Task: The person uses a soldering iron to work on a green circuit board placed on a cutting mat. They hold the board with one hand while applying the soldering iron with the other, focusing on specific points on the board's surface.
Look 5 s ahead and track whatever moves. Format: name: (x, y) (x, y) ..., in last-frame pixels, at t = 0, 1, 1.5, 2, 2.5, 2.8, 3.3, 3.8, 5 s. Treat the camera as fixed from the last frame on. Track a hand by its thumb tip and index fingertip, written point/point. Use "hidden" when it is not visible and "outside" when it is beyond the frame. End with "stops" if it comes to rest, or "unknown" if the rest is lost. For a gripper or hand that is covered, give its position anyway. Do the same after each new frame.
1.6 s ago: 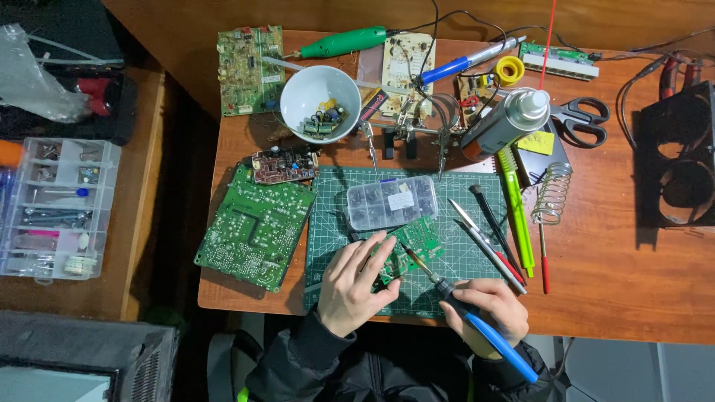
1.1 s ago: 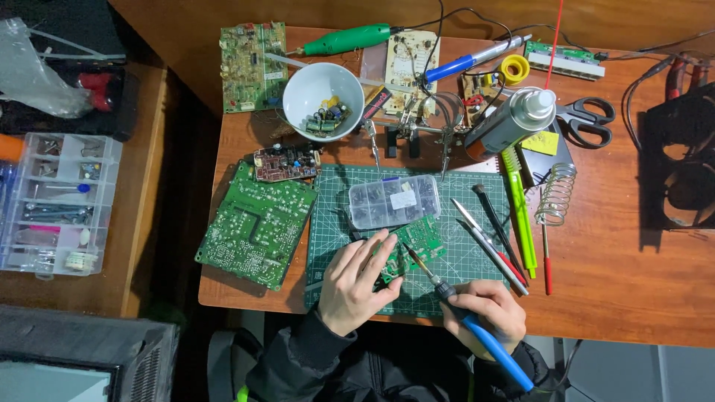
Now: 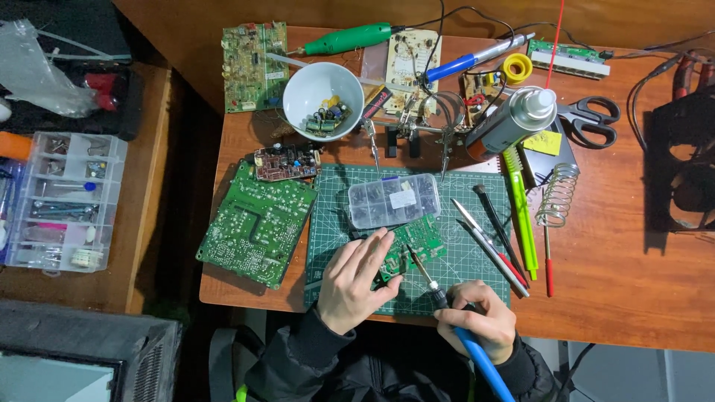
blue-handled soldering iron: (459, 328) (494, 318) (493, 310) (486, 317) stops
right hand: (438, 308)/(436, 316) (477, 299)/(478, 291) (471, 293)/(479, 288) (459, 296)/(467, 293) (460, 294)/(467, 293) (456, 294)/(466, 294) (454, 294)/(463, 293) stops

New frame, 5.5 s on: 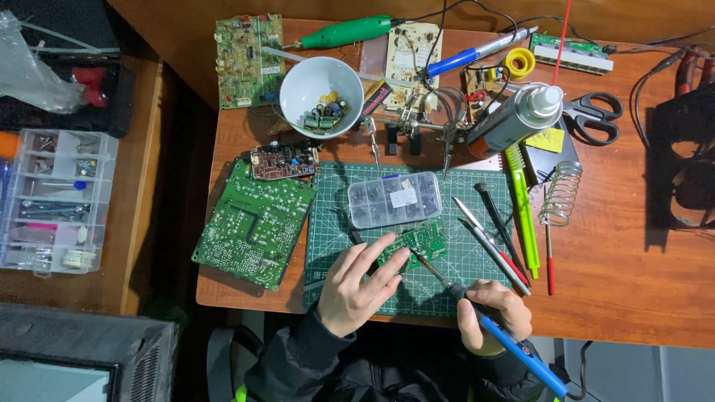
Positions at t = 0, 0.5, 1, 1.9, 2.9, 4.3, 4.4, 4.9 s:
left hand: (395, 265)/(404, 252) (395, 266)/(405, 255) (396, 266)/(401, 248) (395, 265)/(402, 247) (399, 268)/(395, 240) stops

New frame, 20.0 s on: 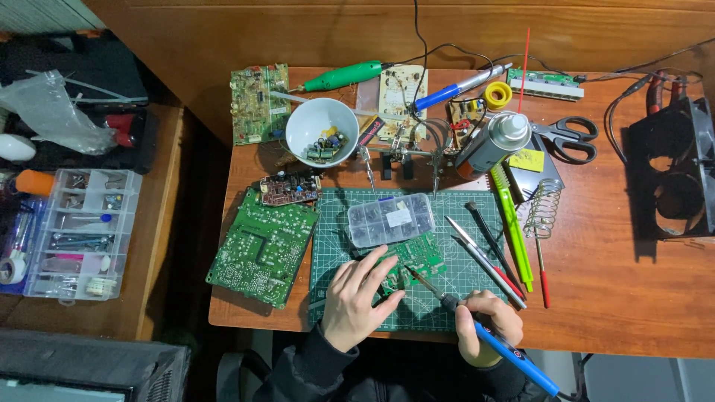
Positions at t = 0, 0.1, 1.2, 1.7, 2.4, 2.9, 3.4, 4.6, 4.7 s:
blue-handled soldering iron: (483, 331) (483, 331) (483, 331) (483, 331) (481, 329) (481, 330) (481, 329) (496, 335) (496, 335)
right hand: (460, 305)/(462, 311) (459, 304)/(462, 312) (461, 305)/(464, 312) (460, 306)/(462, 311) (459, 304)/(461, 309) (459, 304)/(461, 310) (459, 304)/(462, 311) (487, 312)/(481, 312) (486, 314)/(480, 312)

